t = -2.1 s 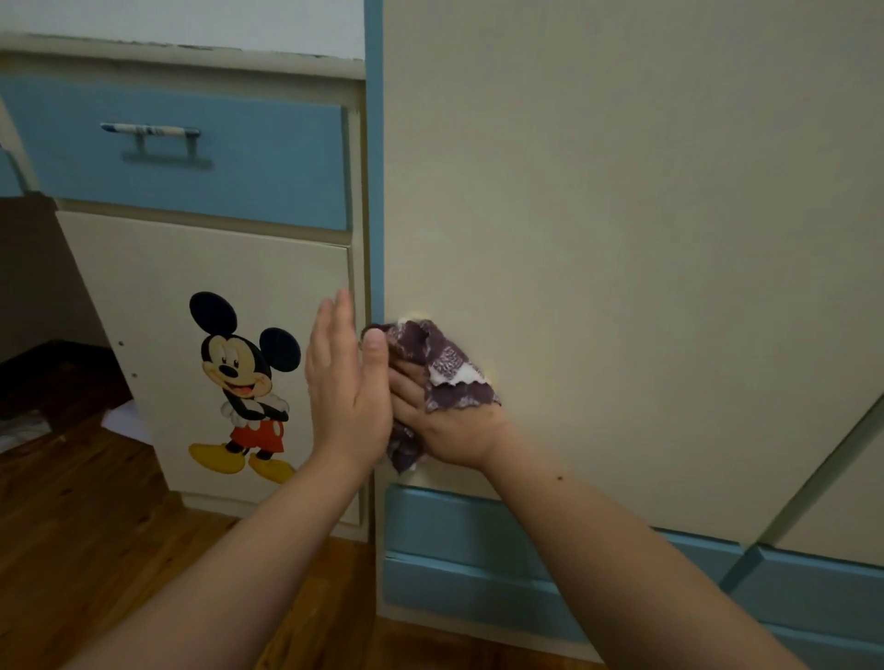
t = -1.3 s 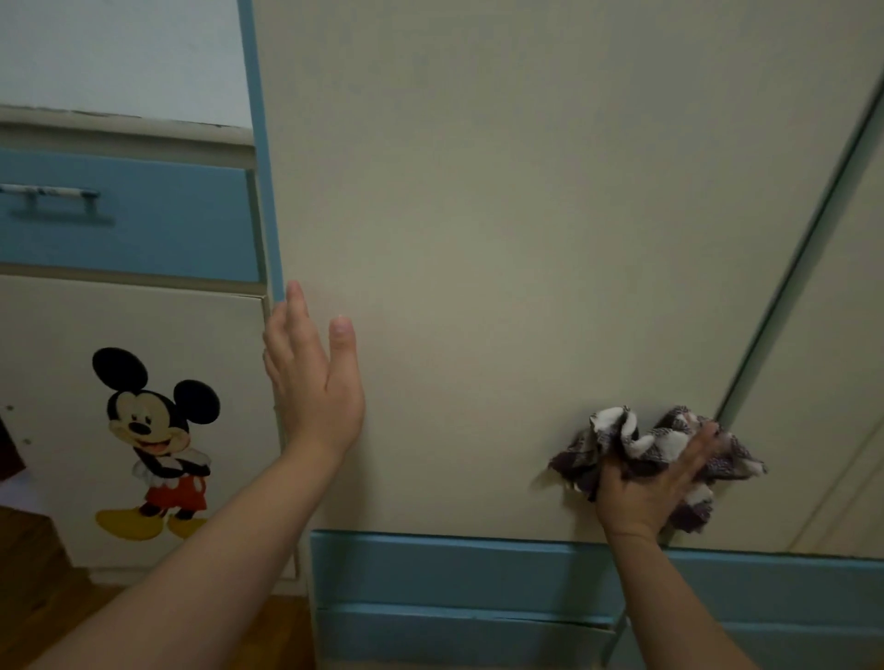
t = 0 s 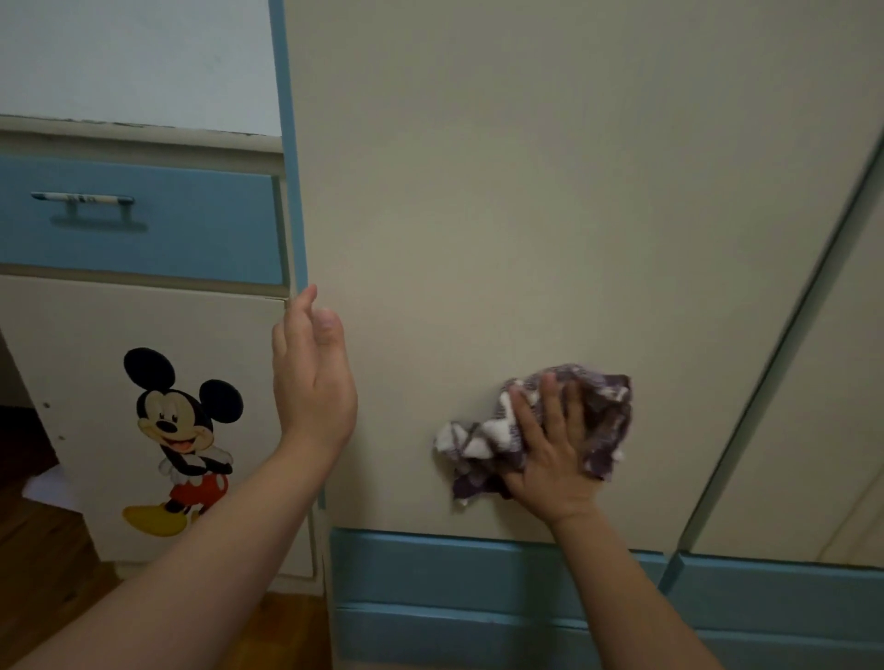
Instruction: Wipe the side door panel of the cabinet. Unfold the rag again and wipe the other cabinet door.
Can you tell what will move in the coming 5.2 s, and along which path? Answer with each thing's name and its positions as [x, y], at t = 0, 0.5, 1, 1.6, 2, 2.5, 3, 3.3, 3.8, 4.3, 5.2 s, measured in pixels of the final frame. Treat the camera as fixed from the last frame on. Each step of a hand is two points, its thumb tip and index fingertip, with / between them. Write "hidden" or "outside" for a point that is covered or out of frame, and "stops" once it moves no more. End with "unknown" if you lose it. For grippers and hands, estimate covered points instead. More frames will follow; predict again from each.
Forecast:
purple and white checkered rag: [541, 428] [607, 339] [393, 306] [697, 220] [698, 181] [420, 111] [830, 42] outside outside hidden hidden
left hand: [318, 310]/[309, 280] [302, 286]/[284, 261] [311, 282]/[280, 257] [411, 236]/[361, 180] [384, 201]/[333, 168] [362, 122]/[277, 61] [493, 60]/outside outside outside unknown
right hand: [495, 437]/[512, 380] [530, 326]/[617, 264] [346, 365]/[314, 286] [624, 215]/[705, 133] [619, 154]/[735, 88] [345, 149]/[341, 60] [738, 17]/outside outside outside unknown

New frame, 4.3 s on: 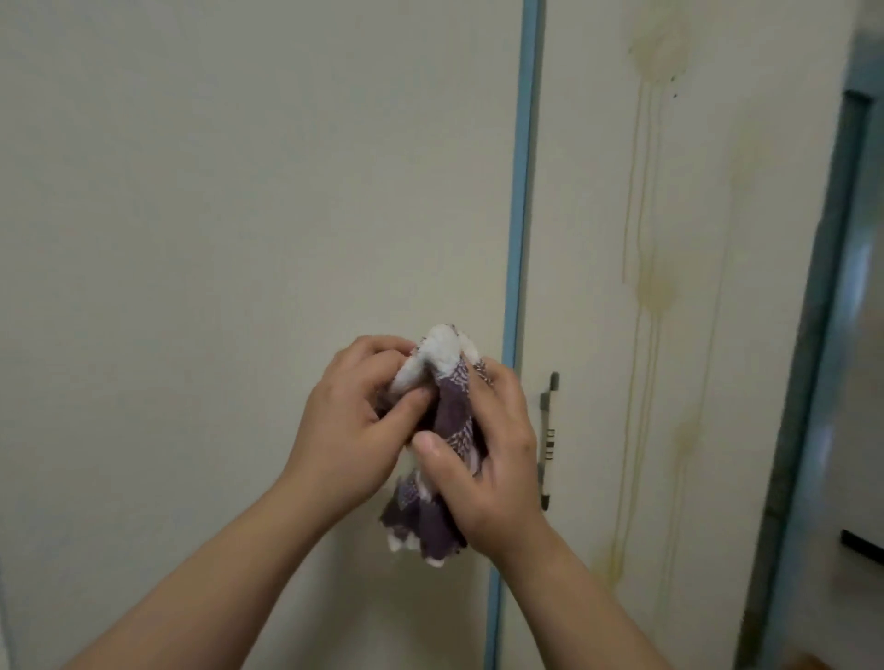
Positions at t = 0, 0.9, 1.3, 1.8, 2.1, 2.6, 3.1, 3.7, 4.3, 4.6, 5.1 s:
purple and white checkered rag: [439, 435] [619, 391] [645, 346] [634, 339] [635, 333] [634, 183] outside outside outside outside outside
left hand: [429, 383]/[439, 389] [601, 313]/[588, 318] [548, 291]/[566, 298] [611, 317]/[560, 294] [636, 309]/[564, 273] [642, 156]/[584, 81] outside outside outside outside outside
right hand: [425, 421]/[431, 353] [699, 348]/[682, 328] [692, 298]/[691, 300] [659, 333]/[673, 307] [635, 326]/[635, 285] [639, 175]/[663, 122] outside outside outside outside outside

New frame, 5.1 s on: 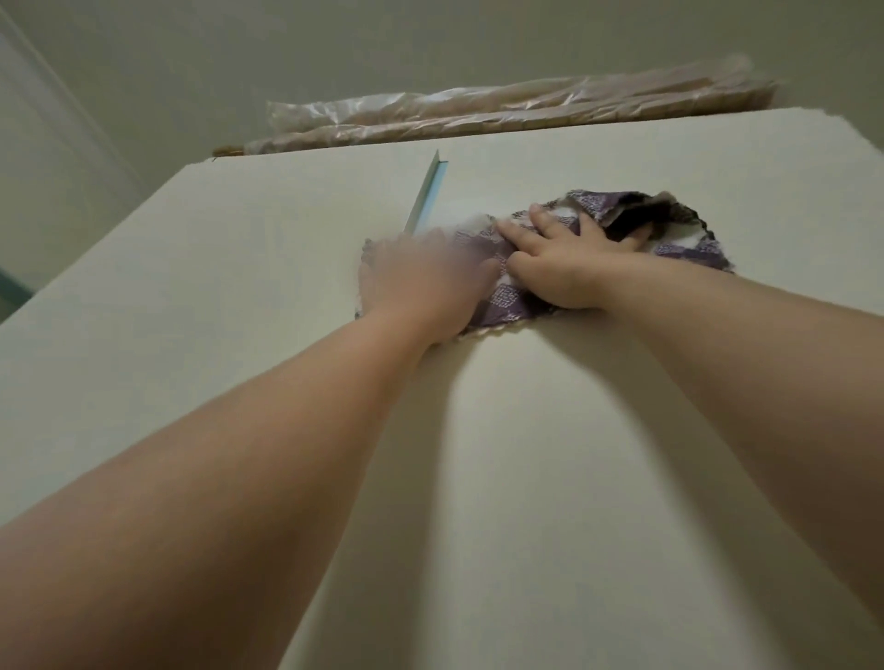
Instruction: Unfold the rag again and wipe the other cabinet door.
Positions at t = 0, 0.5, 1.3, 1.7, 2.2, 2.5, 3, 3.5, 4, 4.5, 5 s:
purple and white checkered rag: [536, 267] [733, 246] [849, 397] [560, 395] [620, 469] [790, 498] outside outside outside outside outside
left hand: [495, 263]/[437, 223] [675, 248]/[618, 197] [780, 402]/[726, 310] [497, 421]/[460, 331] [589, 421]/[491, 361] [824, 489]/[665, 356] outside/[836, 547] outside/[521, 567] outside outside outside
right hand: [512, 248]/[496, 211] [722, 232]/[710, 192] [850, 375]/[828, 301] [552, 386]/[548, 314] [631, 495]/[675, 373] [840, 536]/[860, 395] outside outside/[758, 629] outside outside unknown

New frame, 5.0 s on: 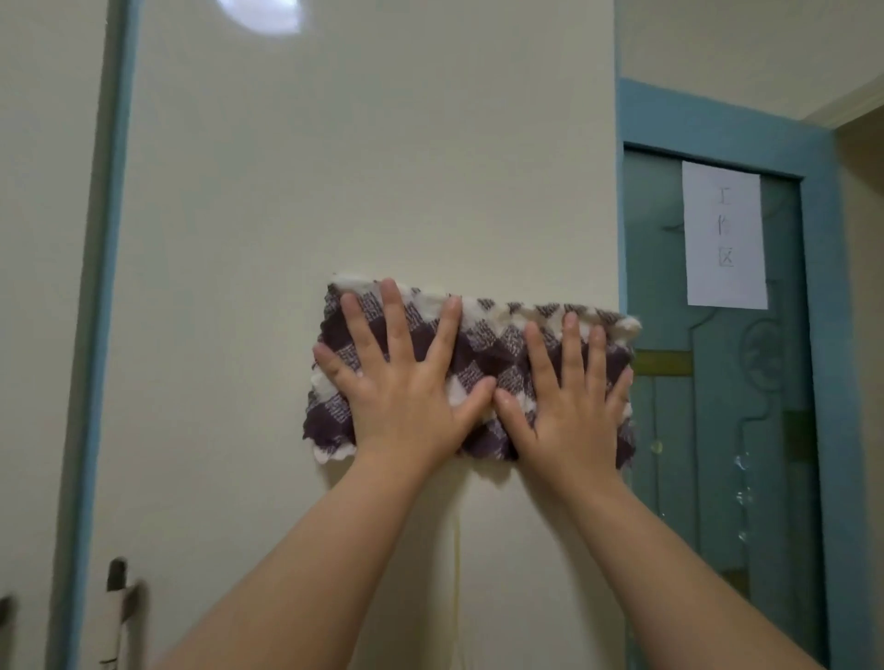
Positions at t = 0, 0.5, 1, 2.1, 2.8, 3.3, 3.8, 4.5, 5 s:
purple and white checkered rag: [472, 377] [491, 484] [474, 428] [373, 512] outside [495, 585] outside outside outside
left hand: [489, 374]/[442, 294] [504, 469]/[451, 393] [486, 406]/[430, 336] [373, 496]/[307, 416] [379, 667]/[303, 577] [524, 579]/[448, 491] outside/[466, 623] outside/[329, 650] outside
right hand: [498, 384]/[529, 319] [516, 481]/[543, 416] [500, 425]/[537, 367] [396, 509]/[434, 435] outside/[438, 589] [527, 579]/[560, 511] outside/[564, 643] outside/[427, 669] outside

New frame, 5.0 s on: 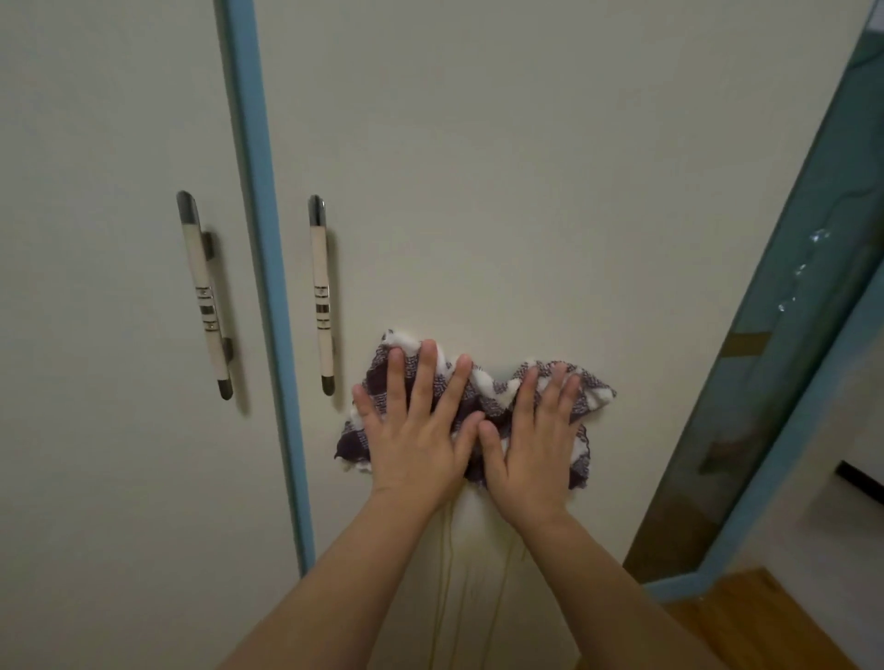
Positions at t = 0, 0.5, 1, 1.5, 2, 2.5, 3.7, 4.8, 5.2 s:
purple and white checkered rag: [474, 417] [398, 409] [446, 403] [641, 416] [555, 442] [369, 463] [607, 520] [366, 594] [444, 581]
left hand: [473, 408]/[455, 345] [321, 449]/[327, 393] [362, 449]/[318, 389] [372, 437]/[303, 401] [303, 489]/[279, 422] [340, 554]/[296, 488] [374, 545]/[321, 513] [358, 644]/[324, 576] [387, 639]/[345, 585]
right hand: [487, 410]/[538, 362] [325, 419]/[366, 341] [383, 405]/[416, 340] [606, 388]/[692, 366] [513, 424]/[568, 393] [309, 473]/[319, 436] [580, 505]/[639, 480] [325, 607]/[334, 567] [406, 590]/[424, 543]

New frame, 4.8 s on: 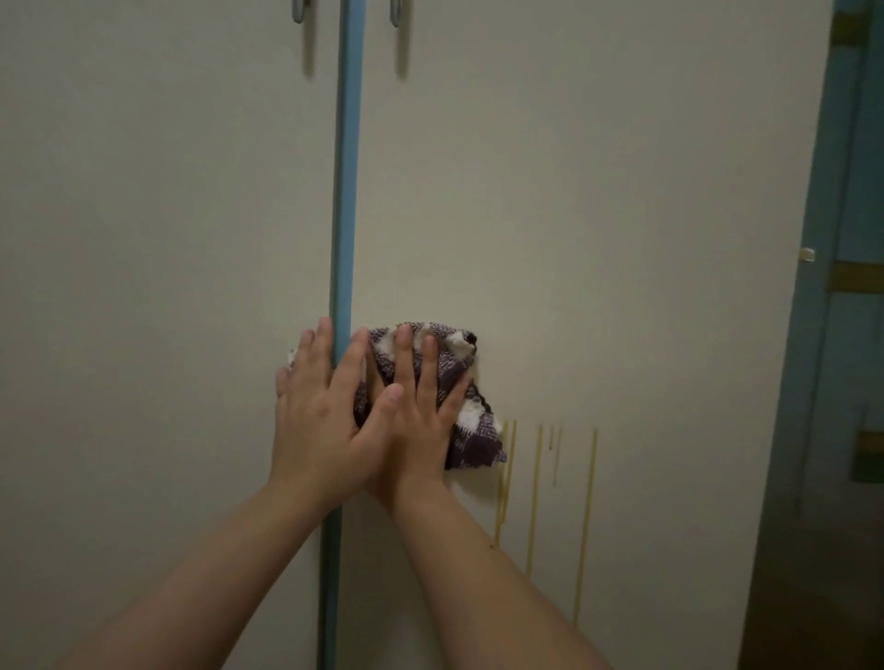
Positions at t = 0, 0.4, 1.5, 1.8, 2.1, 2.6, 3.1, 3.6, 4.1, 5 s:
purple and white checkered rag: [407, 392] [512, 418] [624, 517] [488, 499] [429, 479] [428, 549] [594, 588] [701, 598] outside outside
left hand: [396, 384]/[360, 318] [435, 422]/[383, 349] [446, 418]/[401, 369] [423, 420]/[392, 357] [395, 466]/[370, 391] [414, 526]/[384, 449] [430, 561]/[370, 484] [426, 570]/[368, 501] [395, 565]/[381, 515] [380, 635]/[361, 564]
right hand: [353, 401]/[372, 333] [460, 421]/[484, 362] [568, 494]/[641, 445] [432, 489]/[471, 431] [364, 477]/[387, 415] [363, 578]/[373, 496] [540, 587]/[570, 526] [660, 574]/[740, 545] [617, 655]/[704, 626] outside

